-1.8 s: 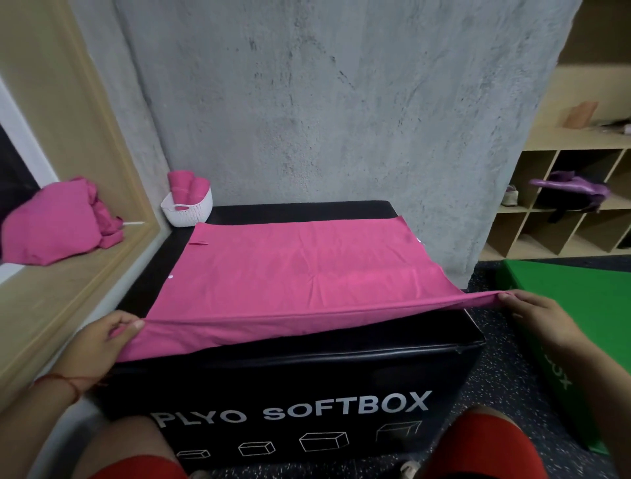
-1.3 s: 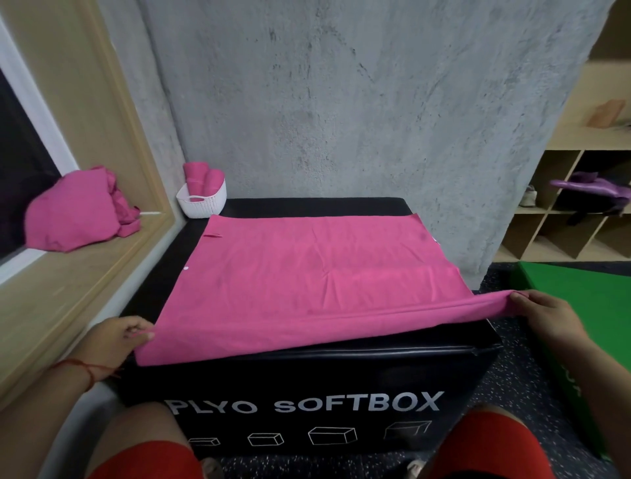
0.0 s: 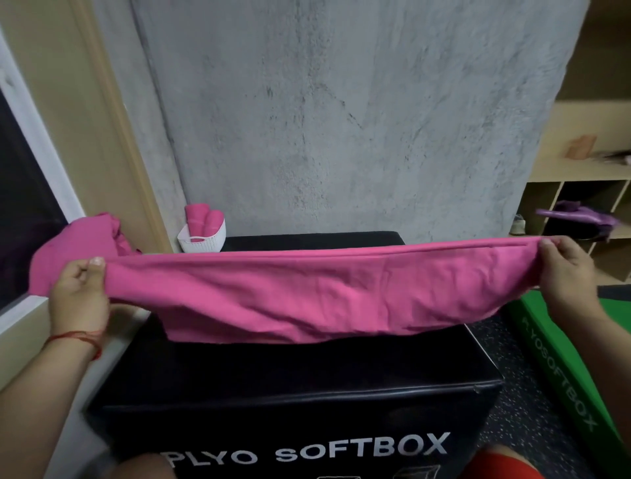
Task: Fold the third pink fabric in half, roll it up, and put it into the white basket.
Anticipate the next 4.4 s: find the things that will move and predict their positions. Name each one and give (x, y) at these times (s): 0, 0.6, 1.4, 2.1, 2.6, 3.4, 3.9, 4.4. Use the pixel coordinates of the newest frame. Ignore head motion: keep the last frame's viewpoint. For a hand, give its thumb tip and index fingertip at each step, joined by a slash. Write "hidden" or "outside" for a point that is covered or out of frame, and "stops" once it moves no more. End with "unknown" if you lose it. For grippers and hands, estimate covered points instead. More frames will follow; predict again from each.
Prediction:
pink fabric with white tag: (320, 294) (324, 317) (322, 316) (321, 318) (316, 318) (318, 315) stops
left hand: (102, 259)/(111, 267) (136, 278)/(141, 282) (206, 280)/(202, 287) (204, 278)/(202, 282) (200, 275)/(198, 279) (203, 274)/(202, 278) (276, 274)/(272, 272) (317, 275)/(304, 274)
right hand: (540, 243)/(528, 251) (510, 264)/(499, 274) (424, 274)/(433, 265) (428, 275)/(424, 273) (425, 275)/(420, 268) (424, 269)/(422, 263) (378, 261)/(379, 256) (330, 275)/(339, 273)

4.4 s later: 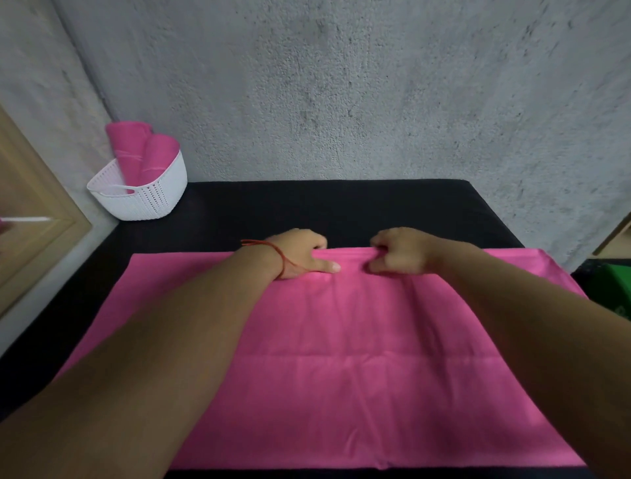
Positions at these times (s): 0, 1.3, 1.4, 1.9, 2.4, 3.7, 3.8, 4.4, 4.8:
pink fabric with white tag: (345, 346) (305, 257) (303, 267) outside outside hidden hidden (343, 436) (327, 311)
left hand: (341, 271)/(315, 264) outside outside unknown
right hand: (366, 271)/(381, 264) outside outside unknown

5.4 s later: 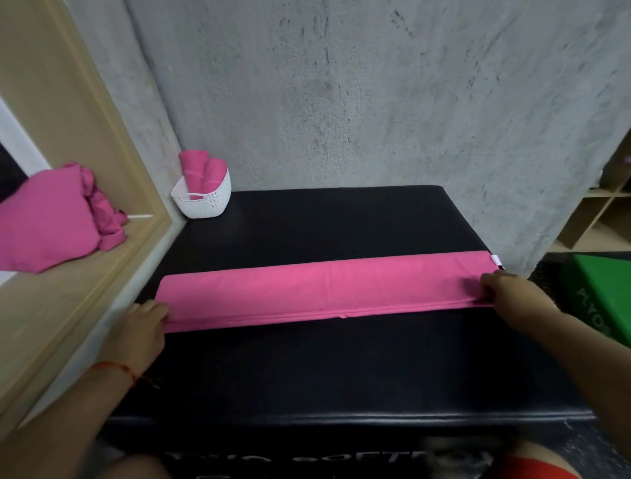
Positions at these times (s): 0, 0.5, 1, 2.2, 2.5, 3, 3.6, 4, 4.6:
left hand: (151, 326)/(163, 323) (154, 353)/(160, 350) (327, 276)/(326, 262) (188, 285)/(180, 273) (183, 280)/(170, 274) (341, 286)/(333, 266) (201, 293)/(190, 276) (199, 288)/(160, 299) (179, 296)/(164, 299)
right hand: (502, 300)/(488, 298) (516, 321)/(500, 309) (335, 282)/(333, 262) (446, 271)/(461, 253) (448, 271)/(463, 253) (346, 284)/(346, 262) (444, 270)/(456, 253) (434, 268)/(451, 260) (455, 269)/(458, 258)

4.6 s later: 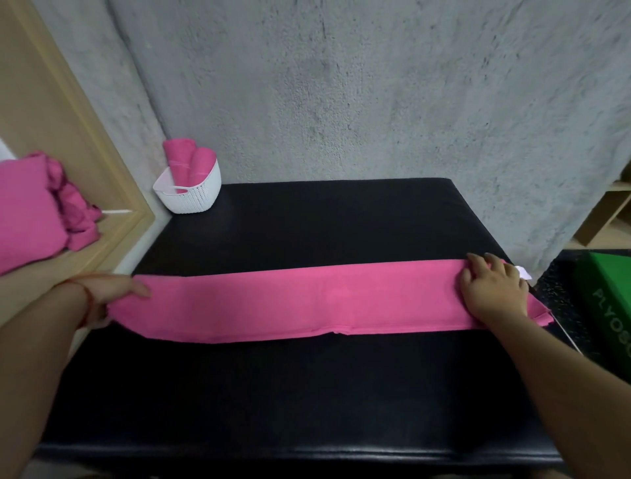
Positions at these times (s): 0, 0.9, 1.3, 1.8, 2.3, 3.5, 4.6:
pink fabric with white tag: (330, 299) (393, 299) (387, 307) (350, 286) (326, 280) (321, 298) (321, 305)
left hand: (153, 301)/(141, 303) (276, 295)/(241, 293) (267, 317)/(262, 312) (290, 178)/(296, 169) (297, 308)/(291, 286) (303, 328)/(310, 307) (342, 412)/(334, 381)
right hand: (466, 272)/(469, 260) (469, 272)/(474, 260) (464, 284)/(475, 282) (406, 316)/(421, 325) (352, 323)/(350, 293) (341, 342)/(342, 361) (361, 380)/(347, 375)

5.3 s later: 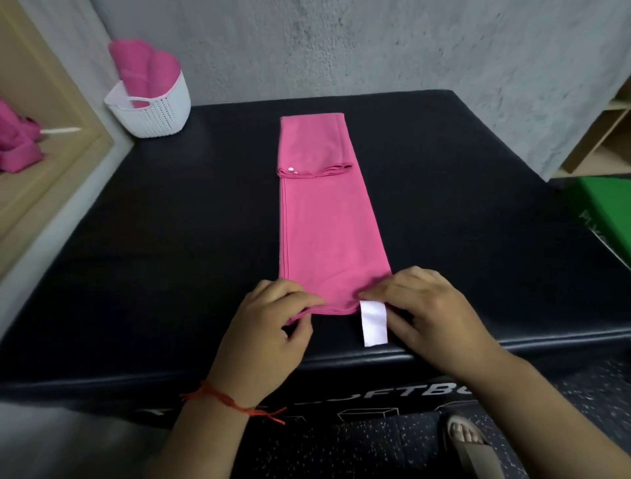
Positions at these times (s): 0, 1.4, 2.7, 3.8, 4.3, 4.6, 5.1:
left hand: (305, 316)/(324, 301) (278, 296)/(305, 298) (298, 282)/(290, 285) (295, 282)/(290, 275) (288, 290)/(309, 285) (310, 309)/(312, 284) (303, 282)/(290, 278)
right hand: (380, 307)/(363, 293) (382, 277)/(401, 267) (373, 284)/(376, 280) (377, 284)/(374, 269) (379, 281)/(379, 277) (380, 300)/(377, 275) (381, 280)/(390, 273)

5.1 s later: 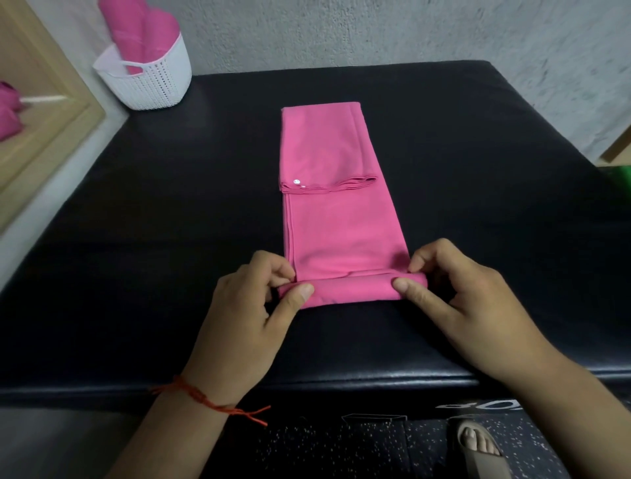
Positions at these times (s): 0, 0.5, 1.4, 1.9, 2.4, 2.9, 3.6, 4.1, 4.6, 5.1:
pink fabric with white tag: (337, 207) (337, 209) (335, 205) (336, 212) (336, 206) (333, 217) (333, 213) (333, 217) (335, 223) (336, 221)
left hand: (308, 287)/(293, 282) (295, 291)/(324, 280) (314, 282)/(303, 268) (300, 303)/(318, 285) (302, 290)/(298, 261) (295, 268)/(295, 273) (304, 298)/(316, 271) (305, 277)/(301, 261) (299, 279)/(306, 271) (300, 300)/(304, 260)
right hand: (402, 288)/(414, 280) (409, 292)/(387, 293) (393, 290)/(379, 260) (393, 287)/(379, 263) (392, 289)/(394, 261) (395, 280)/(399, 270) (396, 281)/(395, 270) (397, 271)/(393, 263) (395, 269)/(392, 266) (389, 274)/(408, 268)

